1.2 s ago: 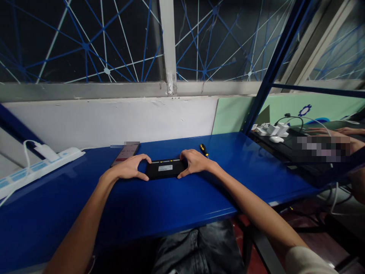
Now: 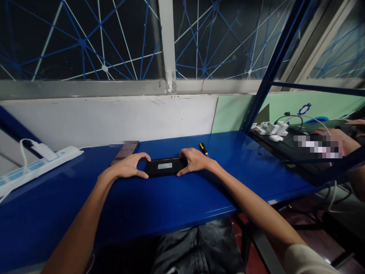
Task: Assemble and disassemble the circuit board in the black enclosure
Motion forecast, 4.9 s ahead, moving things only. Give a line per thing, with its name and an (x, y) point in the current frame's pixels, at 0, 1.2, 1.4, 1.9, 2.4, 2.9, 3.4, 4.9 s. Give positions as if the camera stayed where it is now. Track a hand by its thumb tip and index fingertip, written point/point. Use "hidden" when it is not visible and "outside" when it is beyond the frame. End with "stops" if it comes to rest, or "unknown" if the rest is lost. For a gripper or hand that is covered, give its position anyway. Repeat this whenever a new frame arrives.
black and yellow screwdriver: (205, 151) (204, 149) (199, 136) (195, 138) (187, 141) (185, 141) (184, 142) (182, 145)
left hand: (147, 175)/(150, 162) (174, 174)/(174, 160) (175, 173)/(176, 160) (176, 172)/(176, 161) (176, 165)/(174, 161) (176, 163)/(174, 164) (173, 163)/(172, 165) (172, 165)/(171, 166)
right hand: (178, 176)/(182, 159) (200, 143)/(202, 143) (198, 132)/(199, 130) (192, 135)/(195, 135) (188, 135)/(190, 134) (186, 136)/(189, 135) (185, 137)/(188, 135) (182, 143)/(184, 138)

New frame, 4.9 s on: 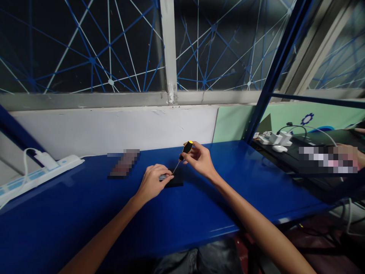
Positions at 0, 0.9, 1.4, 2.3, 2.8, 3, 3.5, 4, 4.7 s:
black enclosure with white label: (165, 178) (166, 178) (162, 171) (162, 171) (162, 172) (161, 174) (161, 178) stops
black and yellow screwdriver: (182, 157) (195, 148) (195, 146) (194, 148) (195, 151) (195, 153) (197, 164) stops
left hand: (172, 176)/(171, 178) (177, 186)/(177, 168) (172, 176)/(170, 159) (171, 177)/(170, 160) (172, 178)/(170, 161) (172, 179)/(171, 162) (173, 185)/(173, 168) (173, 188)/(175, 170) (172, 190)/(175, 171)
right hand: (183, 154)/(184, 148) (197, 144)/(202, 135) (198, 142)/(205, 135) (196, 142)/(203, 137) (198, 144)/(201, 144) (199, 146)/(202, 150) (200, 160)/(206, 165) (201, 167)/(205, 168) (201, 164)/(205, 166)

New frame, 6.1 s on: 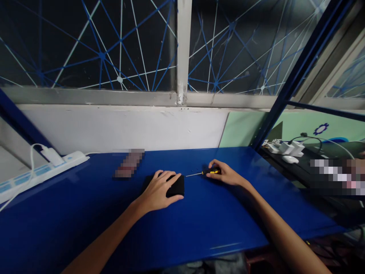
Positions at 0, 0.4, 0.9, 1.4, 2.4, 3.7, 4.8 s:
black and yellow screwdriver: (204, 173) (204, 174) (204, 173) (204, 172) (203, 174) (210, 167) (199, 176)
left hand: (182, 196)/(183, 176) (181, 196)/(183, 176) (181, 196)/(183, 176) (182, 196)/(184, 178) (183, 195)/(183, 178) (182, 191)/(184, 178) (178, 182)/(179, 181)
right hand: (208, 174)/(210, 170) (209, 171)/(215, 177) (208, 173)/(211, 176) (208, 173)/(210, 174) (207, 178)/(210, 172) (211, 167)/(217, 170) (200, 175)/(203, 178)

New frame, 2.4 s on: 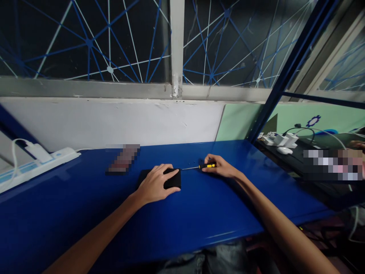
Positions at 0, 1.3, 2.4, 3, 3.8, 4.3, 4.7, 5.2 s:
black and yellow screwdriver: (200, 167) (207, 160) (195, 168) (195, 168) (200, 167) (203, 170) (202, 172) (202, 174)
left hand: (179, 188)/(180, 171) (179, 183)/(180, 171) (174, 175)/(175, 174) (175, 174)/(174, 177) (178, 183)/(180, 169) stops
right hand: (203, 170)/(206, 165) (207, 159)/(213, 162) (196, 167)/(200, 171) (196, 168)/(200, 170) (202, 167)/(205, 168) (204, 169)/(208, 171) (203, 170)/(207, 173) (206, 177)/(206, 171)

